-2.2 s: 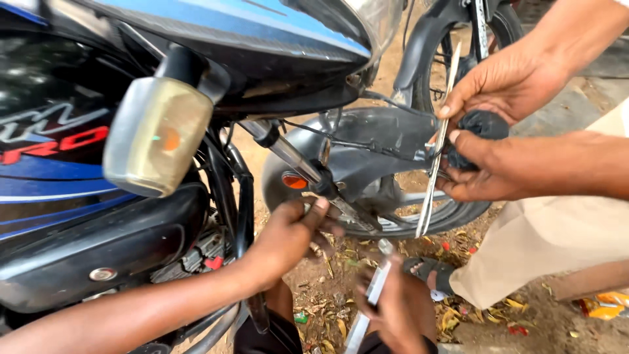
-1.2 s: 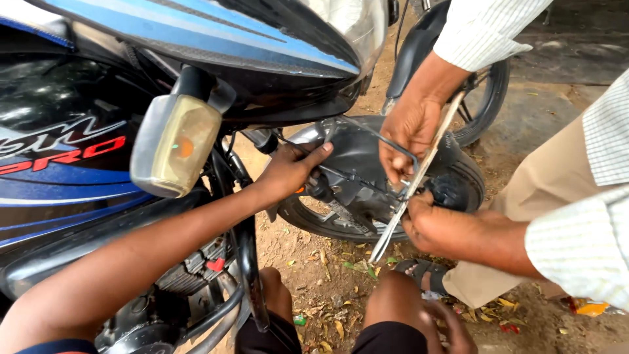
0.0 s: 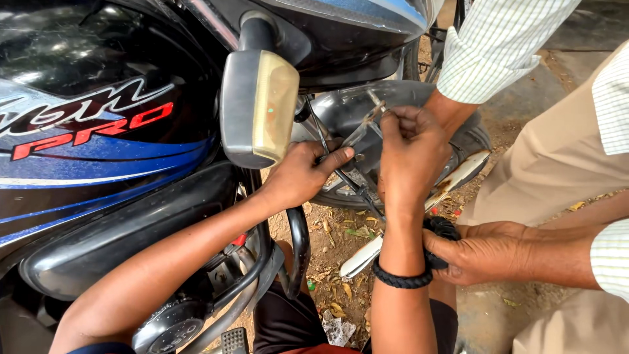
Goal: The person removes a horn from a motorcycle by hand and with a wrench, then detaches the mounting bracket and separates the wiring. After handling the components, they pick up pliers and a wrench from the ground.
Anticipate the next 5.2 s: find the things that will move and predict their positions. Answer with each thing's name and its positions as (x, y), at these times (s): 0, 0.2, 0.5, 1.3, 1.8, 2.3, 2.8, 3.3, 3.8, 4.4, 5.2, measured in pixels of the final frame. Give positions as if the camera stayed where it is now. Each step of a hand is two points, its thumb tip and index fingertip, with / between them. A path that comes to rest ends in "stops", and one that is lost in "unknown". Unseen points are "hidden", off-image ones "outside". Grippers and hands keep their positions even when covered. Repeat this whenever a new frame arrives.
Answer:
round black horn: (439, 236) (439, 236) (439, 236) (439, 236) (439, 236) (439, 236) (478, 234) (451, 241) (457, 256) (435, 231) (439, 234)
rusty white number plate with metal bracket: (423, 208) (423, 207) (422, 208) (463, 202) (463, 202) (517, 147) (485, 178) (458, 184) (473, 196) (445, 178) (453, 178)
small metal bolt: (376, 101) (386, 114) (385, 168) (383, 292) hidden hidden hidden hidden hidden hidden hidden
left hand: (350, 152)/(331, 166) (351, 154)/(336, 168) (351, 155)/(339, 161) (334, 181)/(327, 164) (429, 325)/(431, 271) (450, 194)/(439, 184) (437, 236)/(423, 227) (417, 240)/(395, 225) (420, 254)/(396, 229) (406, 230)/(382, 219) (406, 234)/(384, 222)
right hand: (392, 112)/(396, 111) (404, 118)/(403, 115) (414, 194)/(425, 176) (393, 294)/(376, 287) (420, 297)/(410, 301) (496, 192)/(477, 194) (476, 212)/(458, 215) (515, 200)/(498, 207) (508, 271)/(471, 221) (435, 240)/(428, 199) (435, 243)/(438, 200)

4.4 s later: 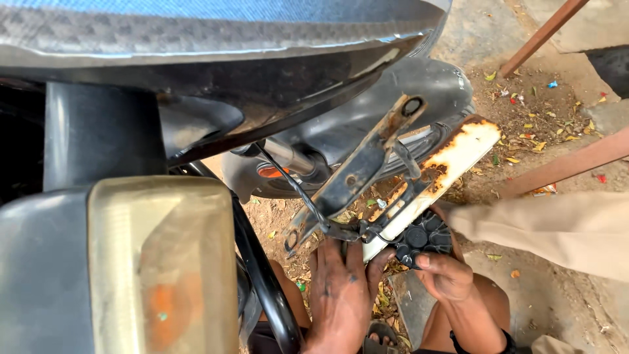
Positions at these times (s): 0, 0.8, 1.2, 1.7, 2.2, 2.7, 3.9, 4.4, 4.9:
round black horn: (423, 240) (427, 241) (430, 247) (434, 253) (437, 255) (441, 261) (527, 339) (498, 298) (493, 267)
rusty white number plate with metal bracket: (432, 187) (442, 184) (455, 187) (465, 193) (469, 193) (472, 200) (522, 233) (485, 225) (443, 240)
left hand: (390, 256)/(359, 242) (390, 257)/(362, 241) (392, 258)/(364, 231) (393, 259)/(366, 231) (393, 259)/(365, 231) (393, 261)/(367, 232) (425, 286)/(423, 260) (397, 268)/(401, 251) (390, 262)/(398, 252)
right hand: (426, 260)/(410, 200) (426, 263)/(422, 199) (424, 272)/(426, 202) (424, 279)/(432, 209) (424, 281)/(433, 211) (427, 285)/(434, 217) outside/(475, 256) (511, 317)/(457, 234) (513, 262)/(445, 225)

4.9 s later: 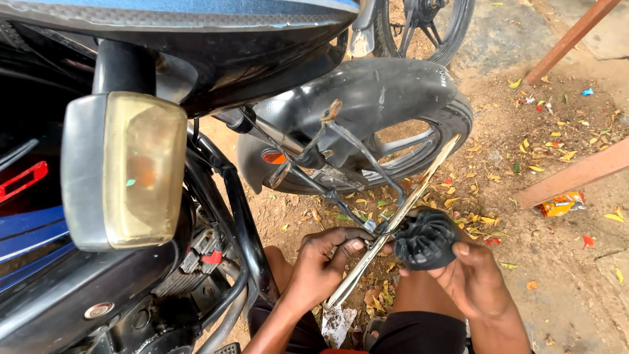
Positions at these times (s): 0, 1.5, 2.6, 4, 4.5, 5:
round black horn: (426, 240) (378, 216) (413, 293) (436, 270) (421, 273) (417, 274)
rusty white number plate with metal bracket: (395, 222) (379, 240) (413, 244) (397, 253) (395, 247) (385, 252)
left hand: (360, 245)/(368, 237) (368, 246)/(363, 233) (318, 235)/(332, 223) (345, 221)/(327, 195) (361, 240)/(367, 246) (356, 237)/(364, 237)
right hand: (460, 244)/(414, 216) (403, 220)/(367, 239) (379, 311)/(430, 258) (423, 293)/(421, 264) (447, 235)/(468, 193) (345, 227)/(356, 216)

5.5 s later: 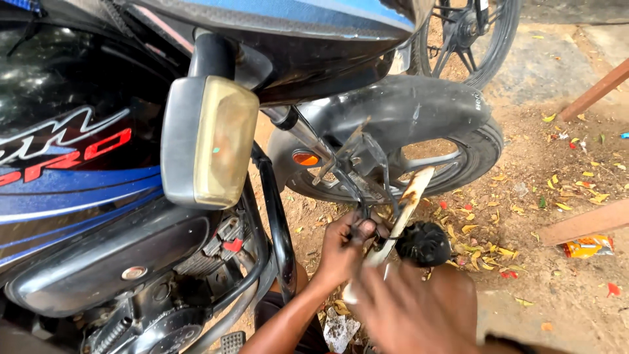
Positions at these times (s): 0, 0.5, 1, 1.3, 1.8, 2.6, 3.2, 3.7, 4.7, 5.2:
round black horn: (424, 245) (433, 258) (436, 265) (435, 278) (439, 244) (444, 240) (446, 240) (453, 216) (448, 205) (450, 213)
rusty white number plate with metal bracket: (391, 234) (396, 245) (402, 248) (388, 267) (408, 229) (403, 240) (406, 251) (407, 220) (425, 191) (432, 198)
left hand: (375, 226)/(377, 232) (380, 228)/(387, 226) (381, 234)/(387, 235) (380, 235)/(385, 238) (384, 230)/(386, 229) (376, 224)/(387, 223) (373, 223)/(388, 224) (373, 208)/(389, 210) (403, 231)/(407, 226) (401, 210)/(398, 183)
right hand: (371, 293)/(365, 261) (361, 213)/(362, 208) (363, 211)/(361, 203) (383, 211)/(377, 202) (390, 276)/(373, 239) (451, 220)/(443, 213) (449, 210)/(440, 208) (492, 190)/(437, 192) (482, 157)/(444, 180) (491, 169)/(445, 193)

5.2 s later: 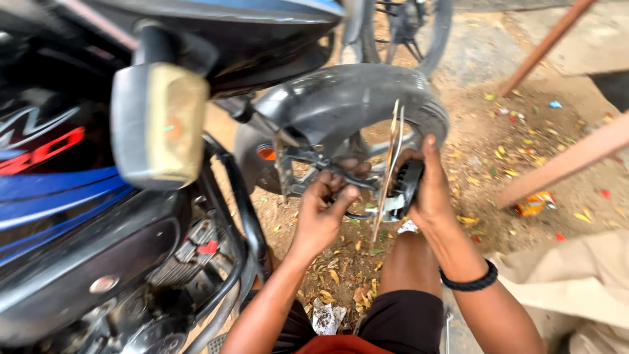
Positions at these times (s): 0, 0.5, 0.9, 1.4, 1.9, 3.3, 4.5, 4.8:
round black horn: (406, 188) (400, 205) hidden hidden hidden hidden hidden hidden
rusty white number plate with metal bracket: (387, 175) (383, 191) (382, 195) (385, 195) (387, 193) (383, 187) (372, 195) (370, 195)
silver open-ended wrench: hidden (545, 183) (545, 183) (435, 245) (385, 268) (372, 256) (417, 225) (370, 272)
left hand: (358, 189)/(354, 165) (310, 210)/(298, 192) (285, 189)/(302, 182) (284, 190)/(307, 190) (289, 194)/(312, 193) (298, 194)/(315, 196) (288, 197)/(310, 195) (287, 196)/(307, 197)
right hand: (435, 141)/(400, 170) (428, 154)/(396, 179) (507, 220)/(448, 185) (411, 248)/(403, 243) (379, 286)/(375, 253) (367, 236)/(357, 254) (391, 220)/(420, 242) (363, 259)/(366, 272)

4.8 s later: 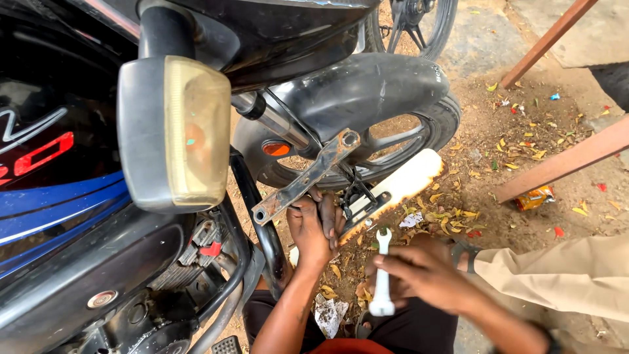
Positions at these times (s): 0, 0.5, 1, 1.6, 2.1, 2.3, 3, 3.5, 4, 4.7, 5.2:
rusty white number plate with metal bracket: (389, 196) (393, 191) (390, 185) (398, 193) (410, 199) (412, 194) (444, 183) (436, 185) (423, 192) stops
silver open-ended wrench: (382, 272) (350, 255) (387, 254) (412, 227) (398, 228) (410, 217) (450, 198) (446, 205) (443, 207) (446, 213) (446, 216)
left hand: (299, 197)/(320, 198) (301, 199)/(320, 199) (300, 201)/(320, 200) (298, 202)/(317, 201) (295, 198)/(320, 198) (296, 205)/(319, 202) (387, 254)/(388, 234) (391, 251)/(396, 231) (389, 246)/(385, 234) (385, 249)/(380, 241) (388, 245)/(380, 241)
right hand: (378, 261)/(380, 274) (353, 243)/(342, 255) (373, 234)/(376, 260) (396, 231)/(404, 227) (407, 235)/(395, 234) (401, 241)/(397, 202) (421, 238)/(420, 182) (416, 243)/(413, 185) (405, 249)/(413, 191) (403, 254)/(425, 208) (403, 254)/(426, 212)

